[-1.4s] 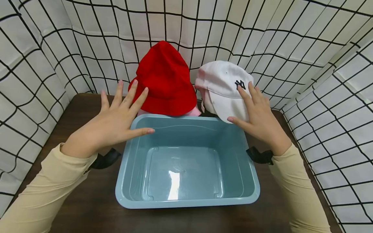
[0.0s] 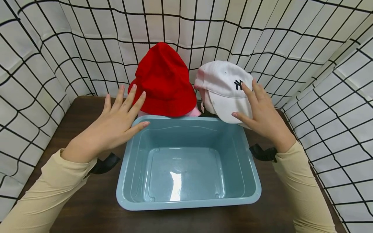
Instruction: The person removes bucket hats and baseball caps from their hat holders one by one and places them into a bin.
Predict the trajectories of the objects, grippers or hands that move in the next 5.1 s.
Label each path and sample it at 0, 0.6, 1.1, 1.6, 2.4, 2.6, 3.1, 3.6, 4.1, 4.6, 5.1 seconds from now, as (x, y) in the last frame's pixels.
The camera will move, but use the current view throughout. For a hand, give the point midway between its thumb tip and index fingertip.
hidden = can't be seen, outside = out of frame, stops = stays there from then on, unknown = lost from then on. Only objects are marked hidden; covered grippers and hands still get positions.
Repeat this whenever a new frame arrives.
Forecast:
white baseball cap with NY logo: (224, 88) (224, 88) (224, 88) (224, 88) (224, 88) (224, 87) (224, 85) (225, 83) (227, 83) (230, 80) (233, 82)
left hand: (140, 110) (134, 118) (131, 130) stops
right hand: (231, 100) (234, 91) (233, 84) (230, 74) (230, 72) (231, 70) (233, 68) (236, 66) (237, 67) (243, 64) (251, 63)

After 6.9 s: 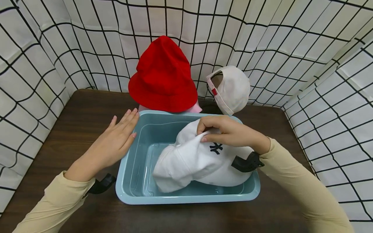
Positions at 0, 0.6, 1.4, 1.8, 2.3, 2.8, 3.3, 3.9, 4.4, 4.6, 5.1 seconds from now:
white baseball cap with NY logo: (198, 159) (178, 166) stops
right hand: (194, 139) (179, 155) (175, 153) (174, 152) (179, 143) (191, 130) (208, 110) (231, 88) (240, 82) (240, 81) (235, 82)

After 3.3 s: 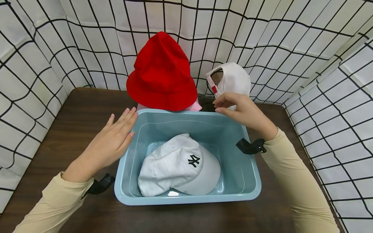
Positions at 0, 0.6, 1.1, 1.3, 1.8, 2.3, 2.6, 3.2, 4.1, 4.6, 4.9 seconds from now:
off-white baseball cap with black lettering: (231, 82) (231, 82) (231, 82) (231, 82) (231, 82) (229, 86) (229, 87) (230, 87) (232, 87) (236, 85) (240, 83)
right hand: (208, 109) (231, 85) (241, 79) (241, 79) (235, 80) (234, 79) (233, 78) (235, 77) (238, 76) (244, 72) (251, 68)

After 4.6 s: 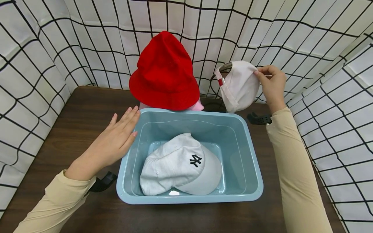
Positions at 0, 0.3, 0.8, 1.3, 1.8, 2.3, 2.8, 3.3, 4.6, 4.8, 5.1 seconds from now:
off-white baseball cap with black lettering: (239, 85) (244, 84) (247, 84) (253, 83) (258, 79) (264, 76) (256, 87) (247, 98) (200, 149) (196, 159) (188, 165)
right hand: (247, 72) (254, 68) (259, 64) (267, 61) (274, 55) (281, 49) (268, 56) (258, 64) (185, 123) (176, 132) (161, 138)

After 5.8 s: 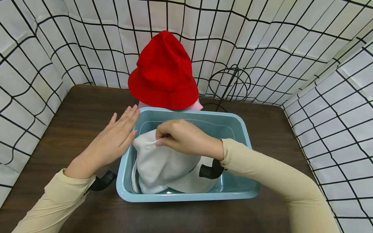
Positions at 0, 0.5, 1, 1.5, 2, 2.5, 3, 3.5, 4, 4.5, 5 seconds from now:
right hand: (152, 143) (151, 149) (145, 153) (155, 146) (164, 156) (161, 157) (161, 146) (164, 113) (170, 90) (169, 62) (163, 61)

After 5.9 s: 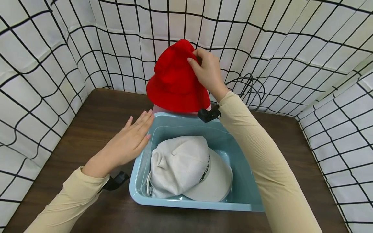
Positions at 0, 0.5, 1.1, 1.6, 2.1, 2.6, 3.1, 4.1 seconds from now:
red bucket hat: (178, 78) (182, 72) (185, 82) (184, 87) (184, 87) (185, 87) (187, 86) (199, 89)
right hand: (182, 60) (190, 48) (200, 60) (191, 67) (193, 70) (194, 68) (200, 64) (206, 67)

